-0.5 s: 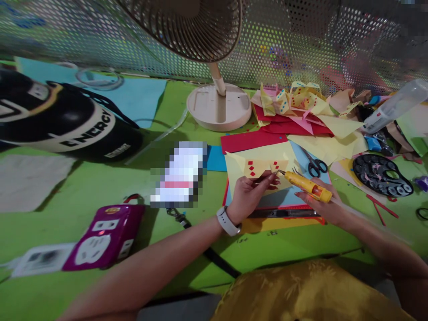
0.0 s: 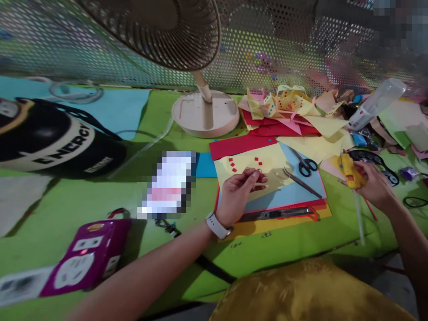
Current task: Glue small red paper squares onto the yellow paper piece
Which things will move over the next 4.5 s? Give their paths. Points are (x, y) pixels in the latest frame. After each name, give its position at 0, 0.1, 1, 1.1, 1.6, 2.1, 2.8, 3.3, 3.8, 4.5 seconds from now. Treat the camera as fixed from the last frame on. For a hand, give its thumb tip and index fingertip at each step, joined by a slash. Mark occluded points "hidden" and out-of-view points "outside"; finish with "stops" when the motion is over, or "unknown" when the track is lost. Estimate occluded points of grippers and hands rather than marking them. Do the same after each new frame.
metal tweezers: (302, 184) (302, 184) (303, 165) (310, 170) (297, 137) (263, 115) (260, 117) (253, 121) (261, 125) (268, 134)
right hand: (347, 180)/(352, 163) (355, 180)/(359, 163) (310, 178)/(307, 171) (313, 171)/(307, 161) (301, 129)/(302, 136) (257, 111)/(256, 117) (252, 115)/(250, 120) (246, 119)/(246, 124) (258, 126)/(257, 128) (263, 136)/(260, 137)

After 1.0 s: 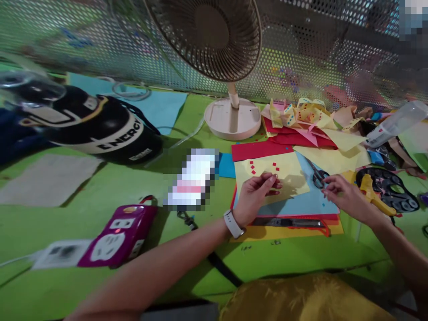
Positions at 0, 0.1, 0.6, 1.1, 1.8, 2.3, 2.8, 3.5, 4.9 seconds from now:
metal tweezers: (319, 177) (326, 183) (319, 150) (286, 126) (282, 127) (275, 130) (283, 135) (288, 144) (291, 142)
right hand: (323, 191)/(321, 184) (328, 184)/(322, 173) (321, 143)/(321, 148) (280, 122)/(277, 127) (273, 124)/(271, 128) (269, 128)/(267, 132) (279, 135)/(276, 137) (282, 145)/(279, 146) (286, 141)/(282, 144)

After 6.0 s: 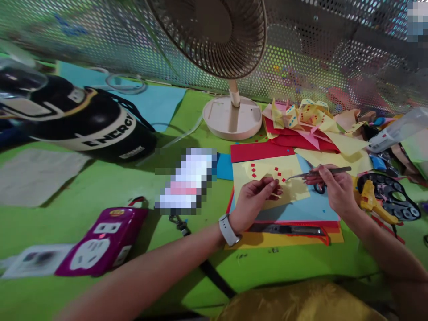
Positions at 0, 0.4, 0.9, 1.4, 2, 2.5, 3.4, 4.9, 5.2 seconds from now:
metal tweezers: (320, 173) (318, 174) (319, 175) (322, 175) (323, 177) (322, 174) (319, 174) (329, 165) (314, 167)
right hand: (319, 168)/(313, 170) (317, 170)/(308, 173) (317, 171)/(309, 175) (318, 170)/(311, 174) (318, 171)/(311, 176) (321, 168)/(317, 167) (320, 168)/(317, 170) (330, 163)/(324, 160) (310, 173)/(303, 164)

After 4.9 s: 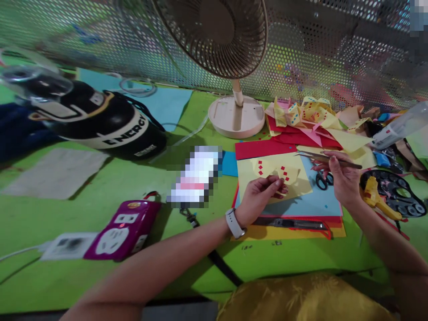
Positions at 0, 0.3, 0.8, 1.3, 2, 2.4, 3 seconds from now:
yellow paper piece with red squares: (273, 169) (275, 170) (277, 172) (276, 171) (276, 169) (278, 168) (319, 125)
metal tweezers: (329, 160) (315, 163) (301, 165) (300, 170) stops
right hand: (330, 159)/(325, 156) (312, 169)/(305, 160) (303, 178)/(296, 166) (309, 171)/(302, 165) (304, 175)/(300, 174) (311, 168)/(303, 165) (332, 130)/(326, 126)

